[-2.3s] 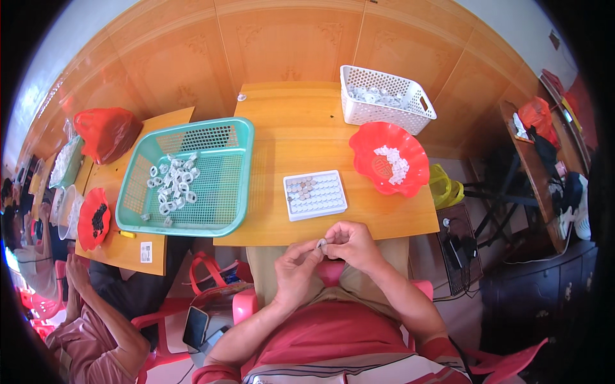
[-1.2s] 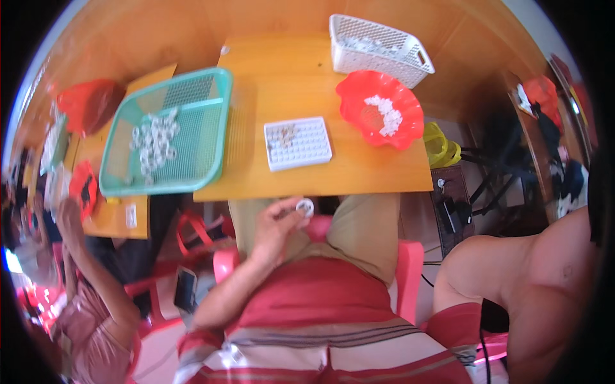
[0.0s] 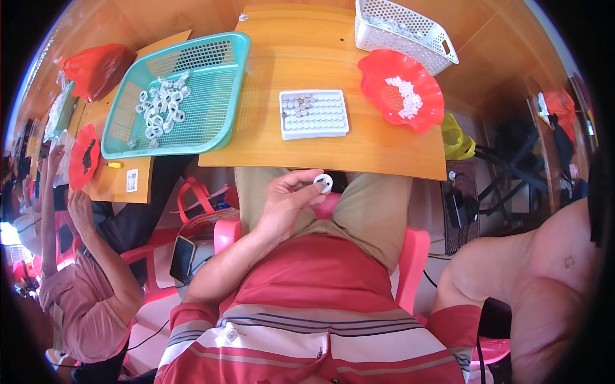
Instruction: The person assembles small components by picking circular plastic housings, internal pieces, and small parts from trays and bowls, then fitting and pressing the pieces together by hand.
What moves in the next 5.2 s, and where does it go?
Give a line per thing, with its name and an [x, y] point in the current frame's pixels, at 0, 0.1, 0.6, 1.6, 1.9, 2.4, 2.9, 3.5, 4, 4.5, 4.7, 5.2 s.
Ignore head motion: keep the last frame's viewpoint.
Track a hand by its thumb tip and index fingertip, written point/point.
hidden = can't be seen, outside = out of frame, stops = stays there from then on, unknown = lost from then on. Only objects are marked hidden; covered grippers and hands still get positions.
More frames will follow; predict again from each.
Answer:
white round plastic housing: [323, 183] [323, 183] [321, 180] [313, 173] [312, 174] [313, 174] [313, 171] [311, 167] stops
silver button cell battery: hidden hidden hidden [312, 102] [315, 111] [322, 128] [329, 147] [315, 170] hidden hidden hidden hidden
left hand: [318, 186]/[320, 172] [318, 186]/[320, 172] [317, 181]/[319, 169] [309, 175]/[311, 164] [309, 176]/[309, 164] [310, 175]/[309, 165] [308, 173]/[309, 162] [308, 174]/[310, 162] [309, 174]/[309, 162] [308, 176]/[307, 164] stops
right hand: [552, 230]/[549, 185] [555, 226]/[550, 182] [570, 211]/[561, 167] [318, 103]/[320, 100] [322, 100]/[326, 100] [337, 110]/[335, 106] [332, 148]/[330, 142] [322, 170]/[319, 165] [320, 168]/[319, 165] stops

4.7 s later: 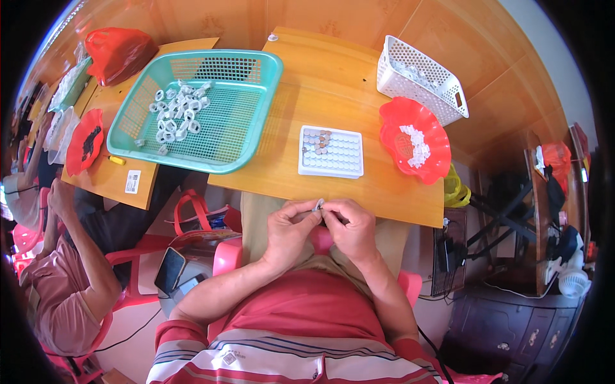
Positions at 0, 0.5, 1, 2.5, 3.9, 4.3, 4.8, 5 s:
white round plastic housing: [318, 205] [319, 207] [321, 208] [321, 205] [326, 212] stops

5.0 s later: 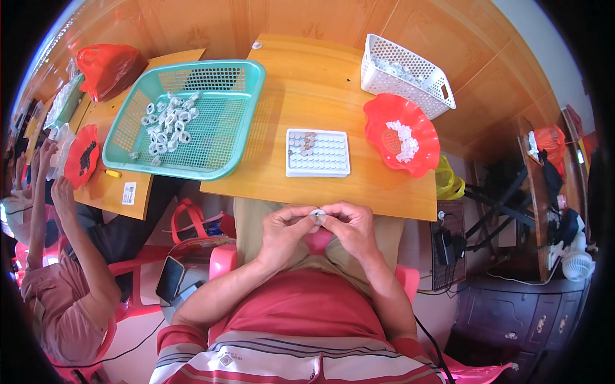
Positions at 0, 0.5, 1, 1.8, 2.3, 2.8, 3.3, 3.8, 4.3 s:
small white plastic cap: hidden hidden hidden hidden hidden hidden hidden [403, 146] [332, 214]
left hand: [312, 218]/[315, 210] [315, 223]/[318, 214] [319, 228]/[322, 220] [316, 225]/[318, 216] [309, 217]/[310, 209] [313, 219]/[315, 211] [312, 218]/[314, 210] [311, 216]/[315, 210] [311, 217]/[316, 206]
right hand: [323, 216]/[320, 212] [327, 220]/[324, 215] [331, 225]/[329, 219] [329, 221]/[327, 214] [381, 148]/[381, 142] [403, 157]/[404, 152] [398, 153]/[400, 150] [402, 154]/[402, 151] [336, 216]/[334, 210]

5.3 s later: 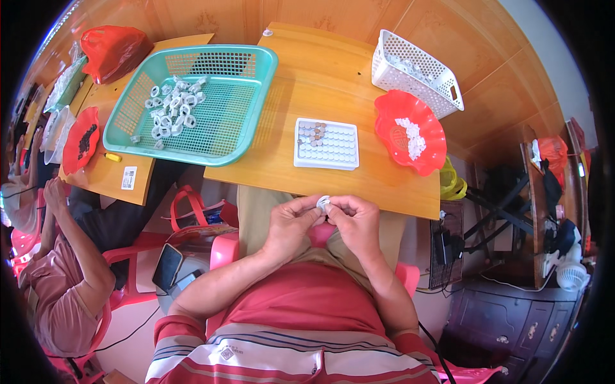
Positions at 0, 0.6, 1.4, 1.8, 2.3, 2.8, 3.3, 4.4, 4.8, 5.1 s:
white round plastic housing: [324, 204] [322, 206] [325, 213] [352, 179] hidden hidden hidden hidden hidden hidden
white round plastic housing: hidden hidden hidden hidden hidden hidden hidden [293, 167] [303, 178] [310, 182]
left hand: [318, 209]/[323, 197] [318, 211]/[322, 200] [322, 214]/[326, 206] [351, 180]/[353, 169] [396, 68]/[391, 52] [191, 111]/[190, 101] [201, 121]/[202, 111] [292, 179]/[293, 164] [301, 189]/[302, 178] [308, 193]/[310, 180]
right hand: [329, 205]/[327, 201] [329, 209]/[330, 209] [333, 211]/[329, 209] [354, 206]/[351, 199] [349, 209]/[345, 203] [347, 207]/[344, 202] [354, 210]/[351, 205] [339, 160]/[338, 155] [338, 151]/[341, 145] [374, 137]/[375, 133]

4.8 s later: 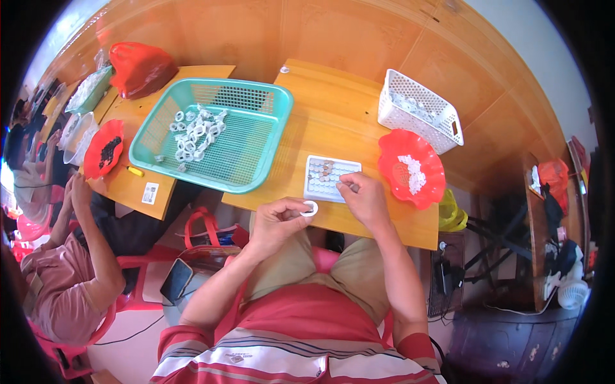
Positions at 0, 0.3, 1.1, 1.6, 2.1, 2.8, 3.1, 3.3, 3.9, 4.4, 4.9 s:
white round plastic housing: [308, 208] [314, 212] [311, 216] [310, 216] [311, 215] [315, 215] [316, 216] stops
silver button cell battery: hidden hidden hidden hidden hidden [331, 205] [329, 211] [327, 213] [320, 218] [319, 220] hidden
right hand: [341, 185]/[344, 179] [374, 173]/[375, 169] [333, 174]/[329, 169] [335, 172]/[336, 171] [348, 180]/[347, 174] [333, 207]/[331, 202] [332, 212]/[330, 207] [330, 215]/[328, 210] [322, 221]/[321, 217] stops

